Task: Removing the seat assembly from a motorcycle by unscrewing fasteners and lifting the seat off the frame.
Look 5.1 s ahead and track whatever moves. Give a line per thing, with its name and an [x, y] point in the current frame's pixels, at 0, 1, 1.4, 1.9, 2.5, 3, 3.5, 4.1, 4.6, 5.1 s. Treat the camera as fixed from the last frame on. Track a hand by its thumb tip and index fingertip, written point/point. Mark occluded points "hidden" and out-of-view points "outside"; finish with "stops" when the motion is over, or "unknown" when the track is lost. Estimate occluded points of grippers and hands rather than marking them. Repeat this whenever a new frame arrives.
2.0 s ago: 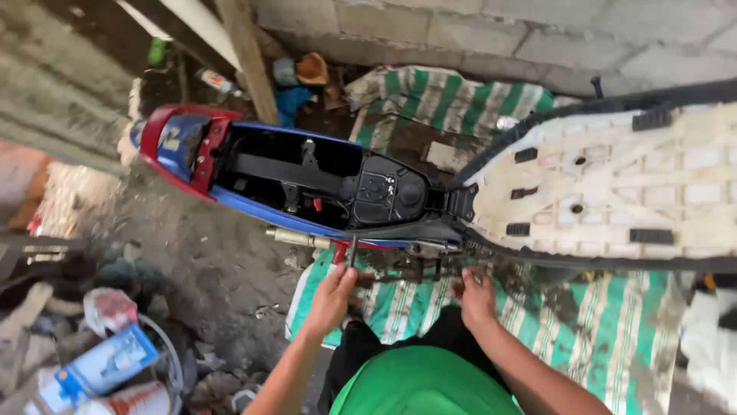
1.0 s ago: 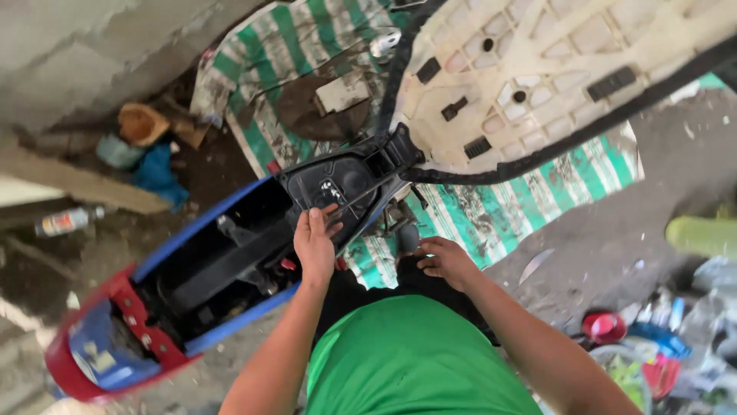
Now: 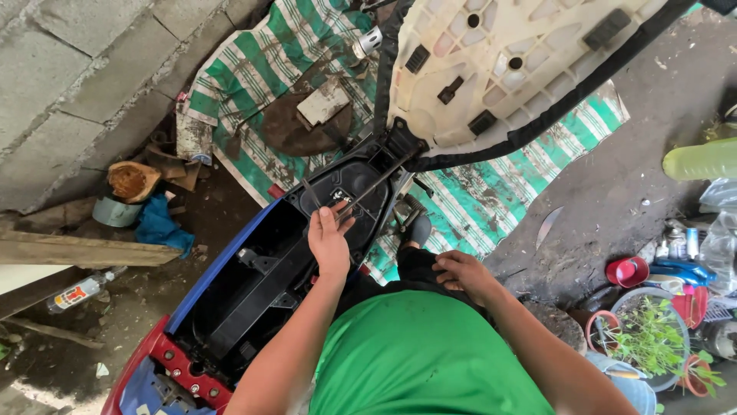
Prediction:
left hand: [321, 208]/[336, 219] [322, 212]/[338, 221] [321, 213]/[337, 220] [331, 213]/[343, 217] [337, 257]/[349, 226] [356, 239]/[361, 212] [346, 207]/[362, 212] [343, 248]/[336, 215] [327, 227]/[358, 237] [331, 229]/[346, 243]
right hand: [438, 260]/[436, 258] [449, 257]/[445, 258] [448, 260]/[444, 259] [390, 255]/[393, 249] [351, 250]/[351, 261] [352, 247]/[358, 258] [387, 209]/[389, 208] [368, 195]/[363, 196] [370, 195]/[364, 190] [374, 194]/[371, 190]

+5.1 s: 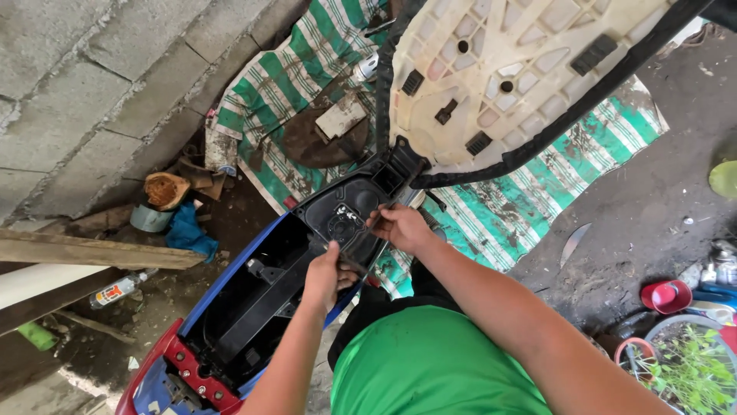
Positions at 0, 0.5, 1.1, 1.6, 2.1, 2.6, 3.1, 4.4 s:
left hand: [336, 244]/[351, 257] [346, 254]/[341, 254] [342, 255]/[337, 254] [341, 271]/[330, 248] [339, 251]/[353, 273] [370, 234]/[370, 235] [410, 253]/[408, 256] [408, 164]/[400, 163]

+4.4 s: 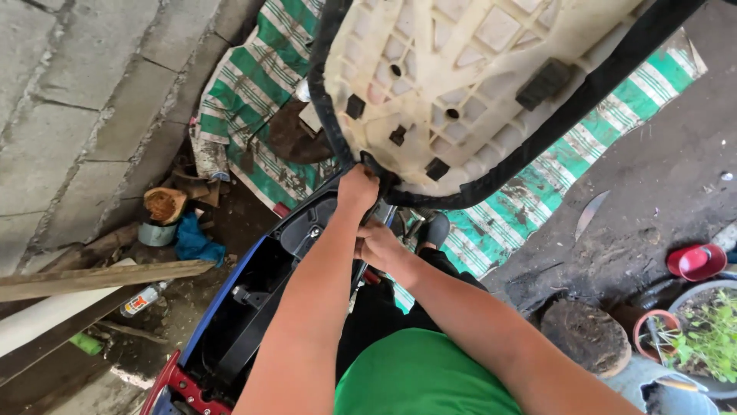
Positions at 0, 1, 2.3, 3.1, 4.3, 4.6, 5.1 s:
T-handle socket wrench: [360, 243] hidden [349, 271] [352, 289] [421, 269] [424, 265] [445, 269]
left hand: [377, 179]/[372, 175] [388, 183]/[378, 181] [353, 208]/[363, 210] [355, 191]/[359, 200] [344, 228]/[353, 230] [340, 224]/[356, 218] [357, 236]/[364, 224]
right hand: [344, 221]/[343, 219] [347, 239]/[350, 248] [329, 281]/[327, 278] [335, 271]/[336, 270] [402, 269]/[403, 265] [410, 266]/[408, 256] [425, 263]/[421, 258]

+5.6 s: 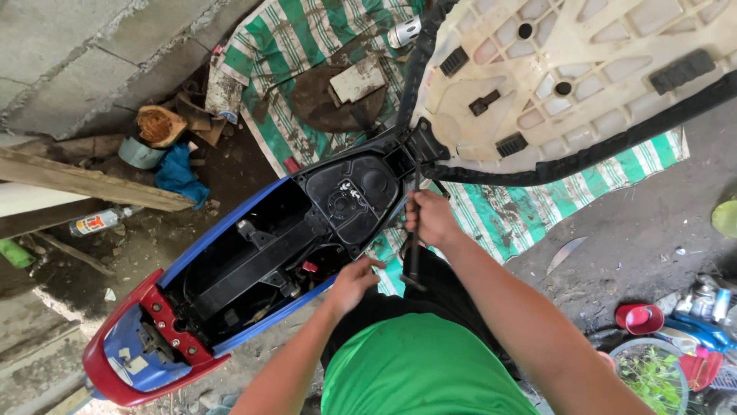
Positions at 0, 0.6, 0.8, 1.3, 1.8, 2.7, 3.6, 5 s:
T-handle socket wrench: [416, 228] [381, 210] [382, 200] [376, 187] [370, 178] [363, 167] [365, 171] [368, 175]
left hand: [379, 280]/[385, 267] [353, 232]/[354, 246] [344, 227]/[350, 241] [325, 215]/[339, 229] [323, 202]/[327, 218] [318, 157]/[335, 188] [330, 211]/[317, 209] [317, 199]/[345, 224]
right hand: [416, 194]/[409, 195] [397, 175]/[392, 174] [394, 173]/[389, 174] [389, 169]/[387, 169] [383, 163]/[380, 161] [320, 201]/[320, 229] [338, 183]/[345, 213] [388, 152]/[383, 150]

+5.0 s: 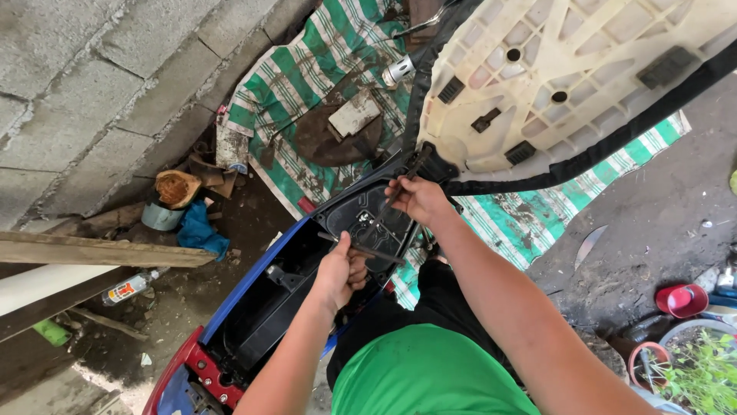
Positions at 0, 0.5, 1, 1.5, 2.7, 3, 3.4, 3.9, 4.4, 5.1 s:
black motorcycle seat with cream underside: [576, 76] [576, 76] [576, 76] [576, 76] [576, 76] [576, 76] [576, 76] [576, 76] [680, 77] [631, 103]
left hand: [344, 235]/[375, 256] [369, 245]/[359, 253] [378, 264]/[350, 267] [348, 238]/[362, 254] [354, 243]/[343, 250] [366, 256]/[338, 245] [366, 263]/[354, 248] [371, 257]/[355, 260] [371, 254]/[361, 263] [339, 239]/[353, 247]
right hand: [402, 179]/[397, 178] [401, 178]/[402, 179] [402, 181]/[401, 178] [402, 179]/[400, 176] [394, 177]/[399, 181] [395, 178]/[402, 182] [399, 179]/[401, 181] [437, 209]/[432, 208] [647, 179]/[625, 138] [584, 185]/[585, 166]

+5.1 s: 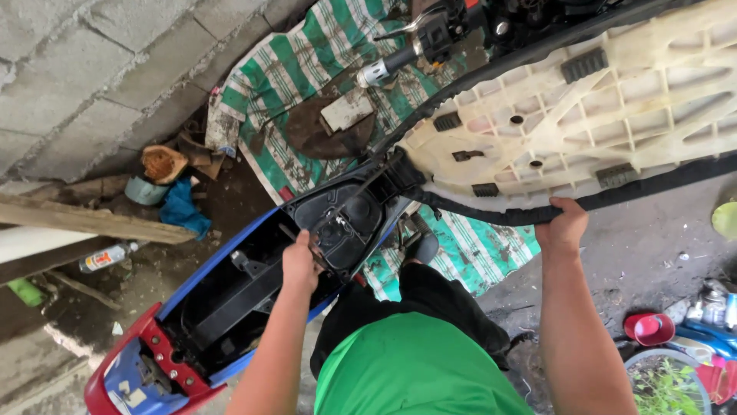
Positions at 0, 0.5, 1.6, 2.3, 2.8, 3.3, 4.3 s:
T-handle socket wrench: [346, 205] [354, 209] [369, 203] [365, 208] [366, 207] [380, 198] [302, 274]
black motorcycle seat with cream underside: [582, 129] [567, 127] [503, 128] [491, 130] [488, 133] [457, 150] [453, 161]
left hand: [305, 230]/[319, 240] [332, 242]/[324, 247] [346, 240]/[332, 249] [321, 221]/[331, 207] [323, 218]/[328, 203] [347, 231]/[349, 221] [272, 292]/[278, 283]
right hand: [552, 204]/[557, 185] [563, 195]/[576, 203] [572, 196]/[589, 208] [571, 199]/[590, 207] stops

